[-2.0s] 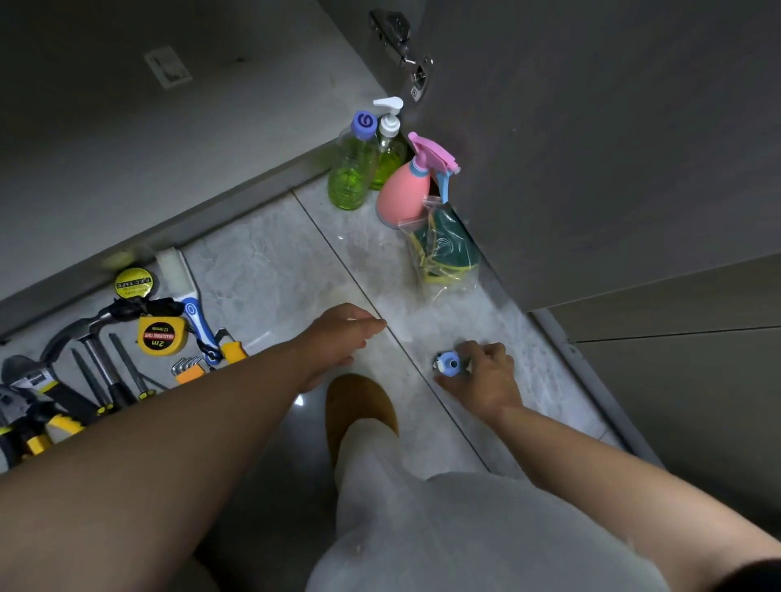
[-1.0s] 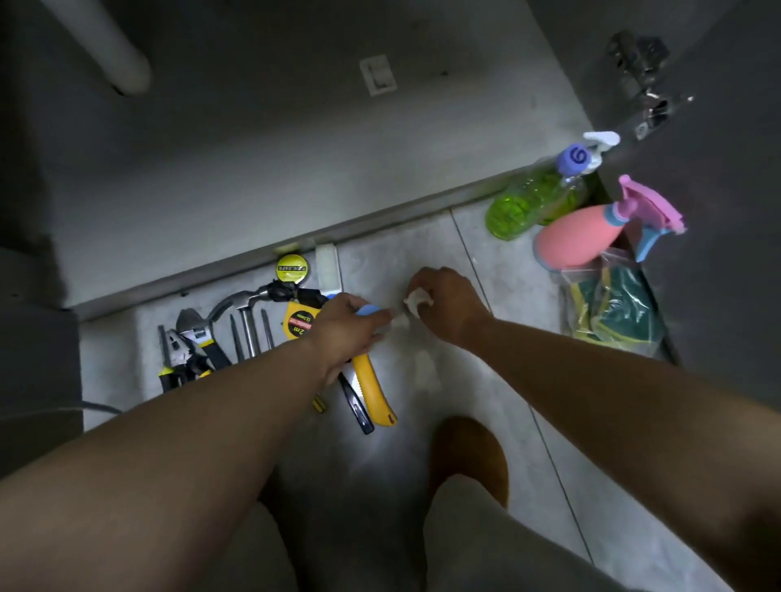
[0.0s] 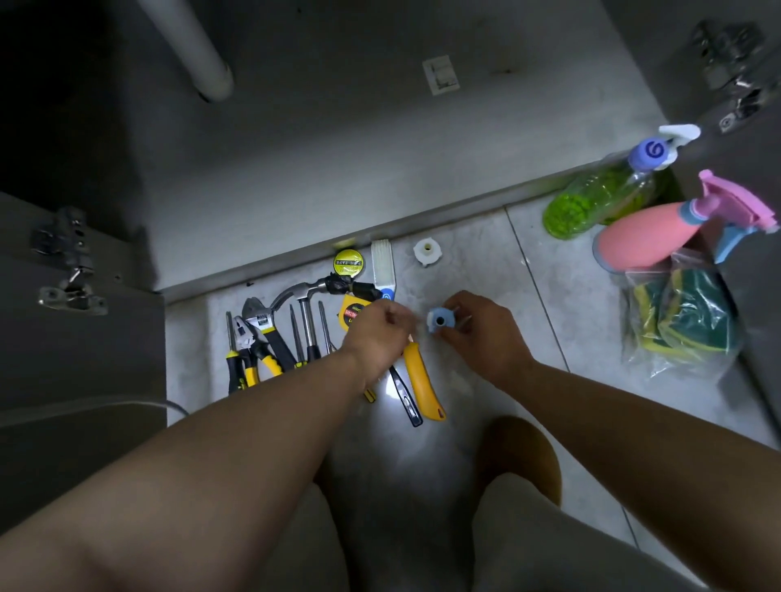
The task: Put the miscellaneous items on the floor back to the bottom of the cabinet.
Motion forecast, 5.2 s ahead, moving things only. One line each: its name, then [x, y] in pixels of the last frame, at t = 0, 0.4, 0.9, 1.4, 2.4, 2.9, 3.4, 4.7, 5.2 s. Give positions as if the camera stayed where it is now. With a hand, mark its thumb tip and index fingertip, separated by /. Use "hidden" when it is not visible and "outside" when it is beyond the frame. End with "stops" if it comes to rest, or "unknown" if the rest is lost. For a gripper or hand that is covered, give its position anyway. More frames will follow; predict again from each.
black bag bundle: [353, 287] [355, 287] [347, 287] [446, 288] [581, 264] stops
yellow-labelled electrical tape roll: [349, 262] [349, 262] [349, 262] [356, 260] [454, 282] [552, 309] [603, 312] stops
blue and white scrub brush: [384, 281] [384, 281] [384, 281] [384, 281] [384, 281] [384, 281] [384, 281] [388, 293] [471, 266]
left hand: [410, 314]/[412, 317] [337, 300]/[340, 265] [320, 298]/[328, 269] [366, 261]/[350, 261] [452, 275]/[452, 273] [536, 310]/[530, 305] [397, 324]/[402, 325] [392, 297]/[383, 297] [453, 289]/[447, 281]
right hand: [437, 327]/[447, 317] [434, 319]/[437, 287] [370, 283]/[369, 272] [471, 301]/[467, 307] [582, 290]/[603, 286] [565, 315]/[562, 313] [584, 340]/[594, 335] [431, 317]/[422, 317] [480, 312]/[490, 311]

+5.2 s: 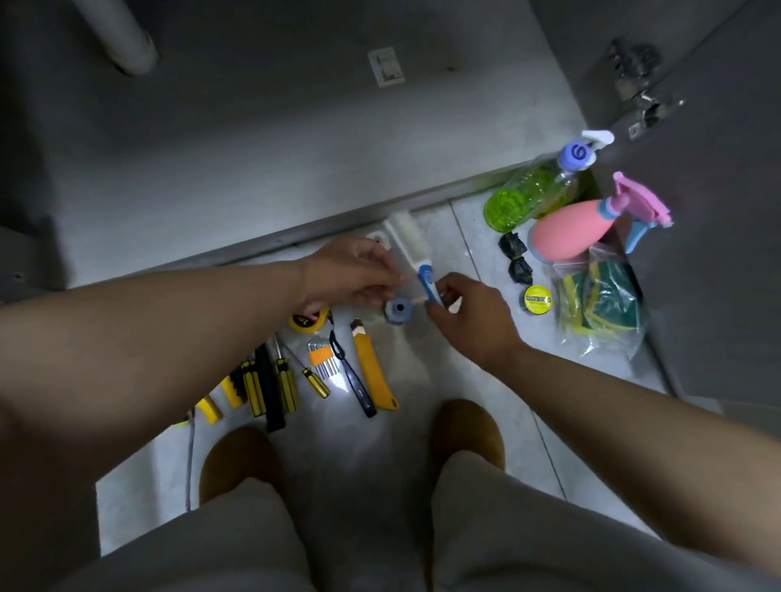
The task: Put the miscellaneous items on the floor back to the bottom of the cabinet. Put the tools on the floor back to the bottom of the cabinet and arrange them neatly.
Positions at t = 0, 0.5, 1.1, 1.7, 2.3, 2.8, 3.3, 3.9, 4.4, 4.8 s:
blue plastic valve fitting: [398, 310] [400, 309] [399, 309] [452, 264] stops
white plastic valve fitting: [378, 239] [378, 239] [378, 236] [411, 221] stops
blue and white scrub brush: [419, 259] [490, 247] [477, 247] stops
yellow tape measure: [309, 319] [309, 319] hidden hidden [310, 312] [317, 316] [330, 253] stops
yellow utility knife: [372, 367] [372, 367] [372, 367] [372, 367] [371, 365] [390, 315] [407, 286] [391, 323] stops
hex key set in orange holder: [321, 356] [321, 356] [321, 356] [321, 356] [321, 356] [321, 356] [321, 356] [332, 359] [307, 274] [306, 269]
left hand: [402, 281]/[396, 274] [400, 323]/[409, 283] [373, 272]/[376, 236] [417, 259]/[411, 219] [311, 318]/[321, 279] [310, 334]/[320, 286] [330, 263]/[323, 252] [250, 320]/[271, 277] [293, 285]/[289, 289] [288, 278]/[295, 279]
right hand: [428, 303]/[437, 302] [501, 280]/[510, 272] [398, 315]/[395, 294] [464, 271]/[449, 249] [368, 382]/[391, 364] [388, 337]/[408, 322] [400, 331]/[407, 307] [332, 363]/[327, 332] [320, 267]/[319, 264] [326, 275]/[327, 268]

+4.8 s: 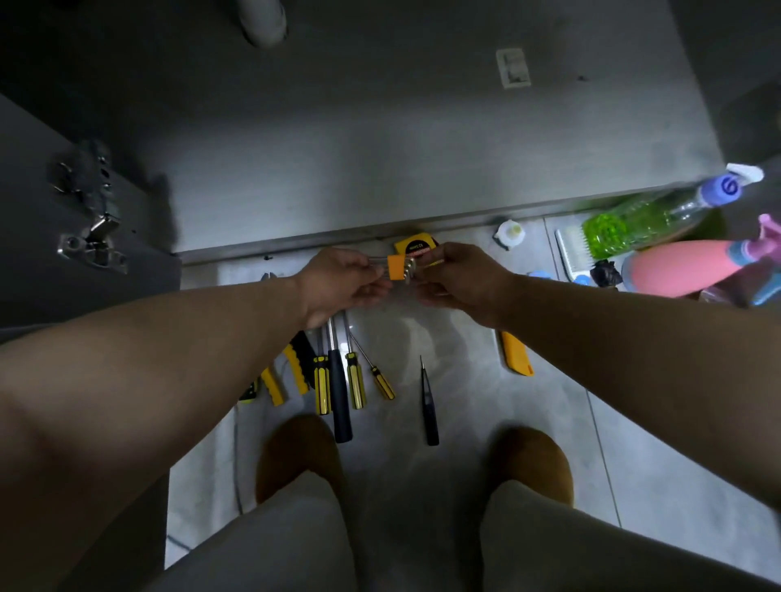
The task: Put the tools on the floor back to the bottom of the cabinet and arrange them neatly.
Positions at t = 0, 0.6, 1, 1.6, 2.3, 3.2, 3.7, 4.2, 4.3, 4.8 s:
yellow tape measure: [415, 245] [415, 245] [420, 249] [457, 243] stops
yellow utility knife: [514, 349] [518, 323] [512, 319] [519, 306] [512, 319] stops
hex key set in orange holder: [397, 266] [379, 259] [376, 256] [376, 256] [385, 260] [409, 258] stops
slim black tester screwdriver: [428, 406] [428, 406] [428, 406] [428, 406] [474, 328] [496, 323] stops
small yellow striped screwdriver: [379, 378] [379, 378] [379, 378] [379, 378] [379, 378] [379, 378] [379, 378] [379, 378] [379, 378] [371, 362]
left hand: [380, 272]/[384, 275] [384, 284]/[358, 242] [404, 309]/[425, 251] [434, 296]/[463, 242] [341, 326]/[368, 267] [345, 254]/[343, 229] [268, 429]/[284, 309] [132, 392]/[192, 356] [169, 351]/[207, 325] [268, 356]/[262, 355]
right hand: [420, 276]/[419, 269] [506, 349]/[514, 307] [501, 353]/[501, 304] [504, 350]/[504, 307] [470, 336]/[482, 345] [475, 300]/[481, 293] [418, 495]/[424, 480] [388, 417]/[405, 437] [365, 401]/[373, 412] [366, 387]/[366, 384]

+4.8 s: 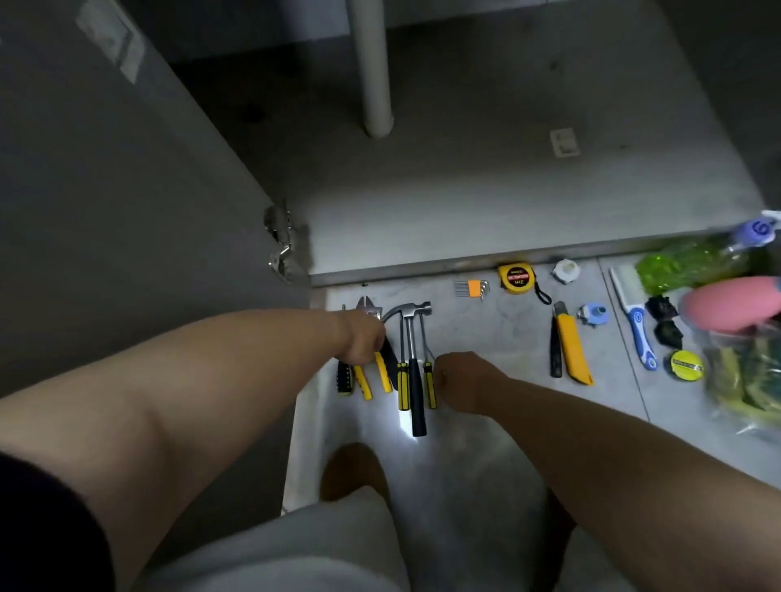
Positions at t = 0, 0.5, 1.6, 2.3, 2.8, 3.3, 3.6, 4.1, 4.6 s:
claw hammer: [414, 364] [411, 360] [389, 341] [340, 347] [346, 341] [345, 345] [346, 328] [345, 349] [335, 339]
adjustable wrench: [386, 348] [379, 332] [454, 327] [453, 329] [454, 336] [430, 327] [389, 341] [373, 343] [367, 337]
yellow and black pliers: [371, 369] [366, 343] [423, 335] stops
black-handled bit screwdriver: [345, 370] [345, 336] [397, 323] [397, 323] [397, 323] [412, 333] [413, 324] stops
yellow striped Phillips screwdriver: [428, 367] [429, 349] [450, 346] stops
small yellow striped screwdriver: [443, 372] [432, 356] [452, 352] stops
left hand: [372, 350]/[364, 352] [390, 363]/[357, 321] [399, 336]/[395, 343] [346, 351]/[335, 343] [352, 353]/[339, 330] [424, 365]/[425, 347] [369, 338]/[371, 335] [340, 360]/[338, 350] [329, 346]/[322, 339]
right hand: [443, 384]/[442, 385] [411, 387]/[419, 382] [383, 363]/[394, 370] [450, 344]/[467, 353] [442, 347]/[456, 355] [432, 335]/[433, 340] [393, 353]/[399, 358] [371, 381]/[380, 356] [395, 364]/[390, 341]

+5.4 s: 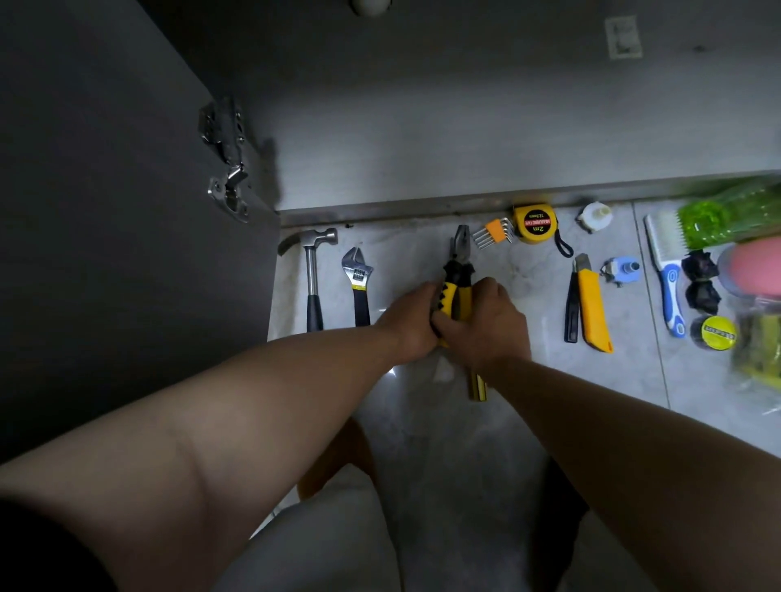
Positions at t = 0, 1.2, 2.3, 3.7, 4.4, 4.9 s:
adjustable wrench: [360, 298] [360, 298] [341, 290] [333, 293] stops
yellow and black pliers: [460, 276] [382, 302] [380, 298] [373, 271] [367, 263] [366, 277]
black-handled bit screwdriver: [447, 297] [461, 296] [461, 296] [411, 291] [400, 294] [406, 288]
yellow striped flathead screwdriver: [477, 383] [477, 383] [477, 383] [477, 383] [477, 383] [470, 338]
left hand: [447, 327]/[444, 298] [316, 314]/[301, 292] [360, 312]/[333, 296] [388, 331]/[387, 295] [392, 317]/[384, 280] [419, 338]/[413, 301]
right hand: [432, 312]/[469, 299] [377, 341]/[404, 302] [372, 338]/[398, 300] [408, 317]/[425, 305] [419, 321]/[430, 306] [472, 358]/[472, 353]

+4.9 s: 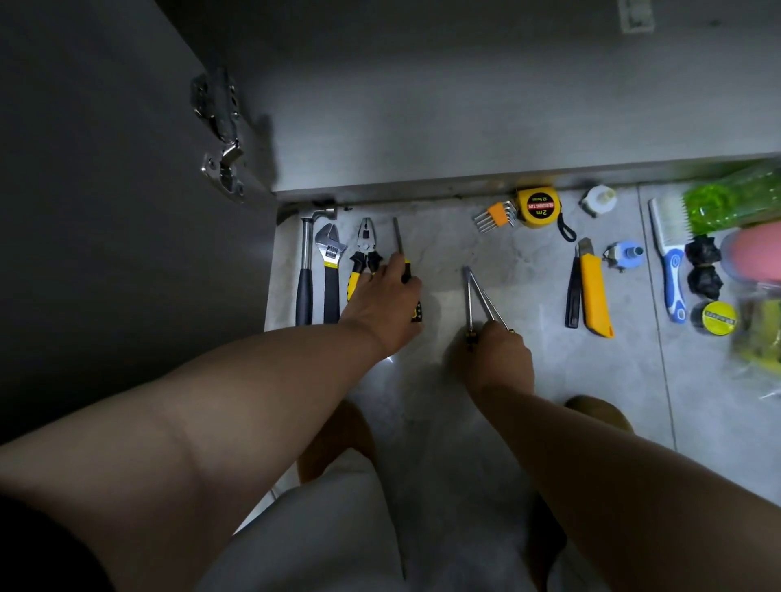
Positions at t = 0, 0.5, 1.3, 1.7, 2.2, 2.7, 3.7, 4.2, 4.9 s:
yellow tape measure: [539, 205] [539, 205] [539, 205] [539, 205] [539, 205] [539, 205] [539, 205] [545, 196] [567, 208]
yellow utility knife: [594, 290] [594, 290] [594, 290] [594, 290] [594, 290] [594, 290] [594, 290] [594, 290] [626, 286]
black-handled bit screwdriver: [406, 272] [400, 266] [392, 258] stops
yellow striped flathead screwdriver: [470, 323] [428, 281] [432, 283] [429, 279] [418, 274] [420, 276] [421, 270] [427, 241] [427, 241]
yellow striped Phillips screwdriver: [491, 311] [476, 307] [453, 299] [451, 281] stops
small yellow striped screwdriver: [512, 332] [512, 332] [512, 332] [502, 321] [490, 309] [482, 294] [480, 296] [480, 296] hidden
left hand: [419, 323]/[413, 285] [400, 329]/[406, 290] [416, 319]/[442, 284] [417, 315]/[439, 283] [415, 316]/[425, 273] [417, 321]/[427, 276] [417, 331]/[433, 284] [497, 263]/[515, 213] [511, 275]/[527, 251]
right hand: [472, 343]/[472, 338] [428, 293]/[441, 293] [451, 315]/[461, 313] [448, 293]/[460, 294] [484, 312]/[510, 302] [480, 310]/[490, 302] [504, 272]/[512, 239] [553, 262]/[533, 200] [623, 324]/[600, 284]

